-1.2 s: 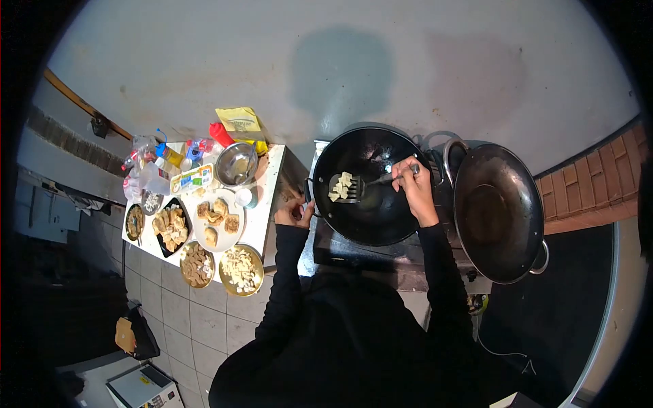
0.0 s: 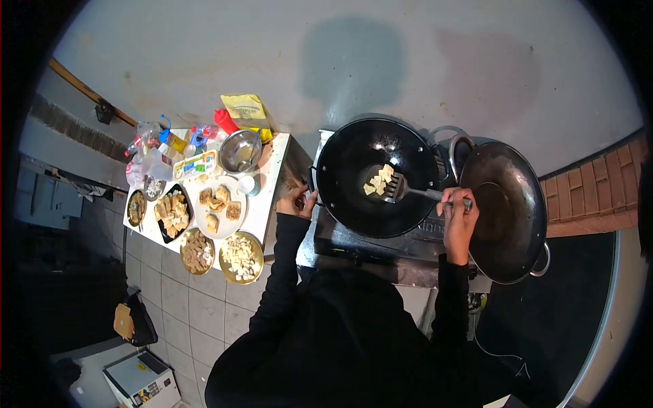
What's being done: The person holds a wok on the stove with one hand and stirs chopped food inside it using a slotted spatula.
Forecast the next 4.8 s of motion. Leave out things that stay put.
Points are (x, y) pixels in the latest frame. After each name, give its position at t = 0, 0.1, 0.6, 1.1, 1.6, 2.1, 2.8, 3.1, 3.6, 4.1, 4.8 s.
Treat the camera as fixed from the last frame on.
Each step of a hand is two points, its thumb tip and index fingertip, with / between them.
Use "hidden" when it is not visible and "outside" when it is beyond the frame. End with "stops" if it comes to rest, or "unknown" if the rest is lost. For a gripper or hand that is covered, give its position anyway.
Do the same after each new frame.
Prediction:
slotted metal spatula: (420, 193) (416, 198) (409, 212) (411, 218) (409, 221) (406, 222) (404, 224) (399, 223) stops
clump of pale chopped food pieces: (380, 181) (376, 186) (375, 204) (385, 207) (384, 211) (380, 212) (377, 211) (372, 211) stops
right hand: (458, 190)/(454, 198) (452, 196)/(447, 203) (440, 216)/(436, 223) (431, 229)/(434, 234) (429, 235)/(431, 240) (428, 233)/(429, 241) (423, 237)/(426, 245) (417, 237)/(421, 244) stops

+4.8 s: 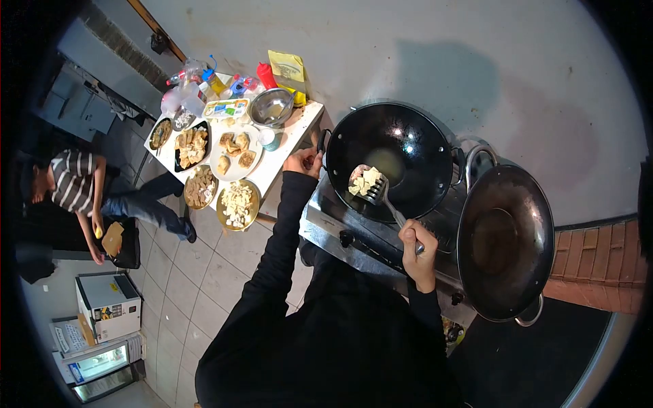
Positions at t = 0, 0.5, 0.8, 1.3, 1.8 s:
slotted metal spatula: (388, 203) (387, 203) (389, 205) (394, 210) (397, 214)
clump of pale chopped food pieces: (364, 182) (365, 181) (367, 182) (373, 187) (376, 191)

